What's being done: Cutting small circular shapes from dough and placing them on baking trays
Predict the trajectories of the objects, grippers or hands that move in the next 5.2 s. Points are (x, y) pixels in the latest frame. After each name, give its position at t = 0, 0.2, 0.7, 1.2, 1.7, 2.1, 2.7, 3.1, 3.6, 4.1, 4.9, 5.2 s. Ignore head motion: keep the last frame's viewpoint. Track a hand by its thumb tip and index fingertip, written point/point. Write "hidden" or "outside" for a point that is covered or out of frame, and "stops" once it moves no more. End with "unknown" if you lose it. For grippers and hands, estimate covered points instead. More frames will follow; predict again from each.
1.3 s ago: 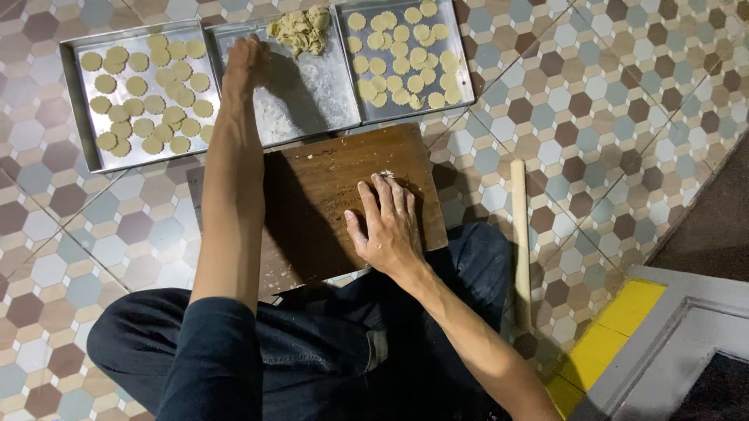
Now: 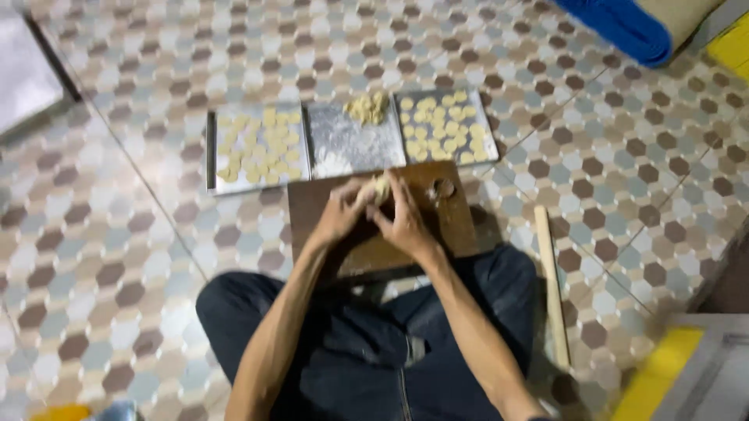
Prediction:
pale hand-sized piece of dough: (374, 191) (379, 208) (376, 208) (368, 211) (373, 196) (370, 194) (376, 200) (382, 196) (380, 209) (386, 196) (385, 208) (380, 202)
left hand: (374, 191)/(376, 193) (373, 197)/(369, 212) (357, 189)/(370, 198) (348, 180)/(354, 211) (373, 188)/(373, 183) (377, 188)/(371, 191) (387, 201)/(383, 190) (376, 186)/(376, 197) (380, 188)/(375, 204) (379, 189)/(378, 189) (383, 200)/(378, 205) (373, 186)/(370, 201)
right hand: (369, 208)/(383, 173) (368, 218)/(376, 196) (368, 213)/(372, 209) (359, 219)/(365, 217) (381, 198)/(380, 184) (374, 202)/(378, 200) (390, 196)/(386, 210) (389, 190)/(379, 195) (386, 192)/(375, 191) (394, 195)/(391, 190) (395, 198)/(383, 198) (379, 205)/(378, 206)

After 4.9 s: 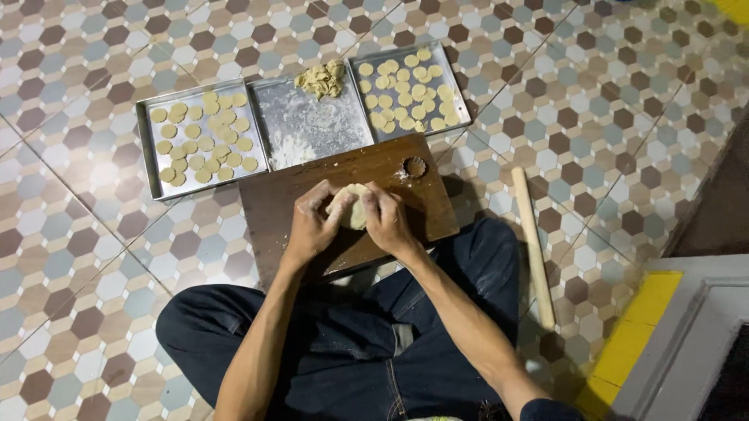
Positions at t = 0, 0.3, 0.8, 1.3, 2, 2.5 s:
pale hand-sized piece of dough: (353, 206) (348, 199) (348, 197) (352, 190) (359, 203) (359, 211)
left hand: (351, 197)/(346, 203) (337, 184)/(337, 200) (355, 200)/(340, 208) stops
right hand: (363, 194)/(350, 194) (347, 203)/(347, 202) (360, 197)/(353, 195) (369, 191)/(367, 188) (366, 196)/(363, 202) (369, 197)/(378, 216)

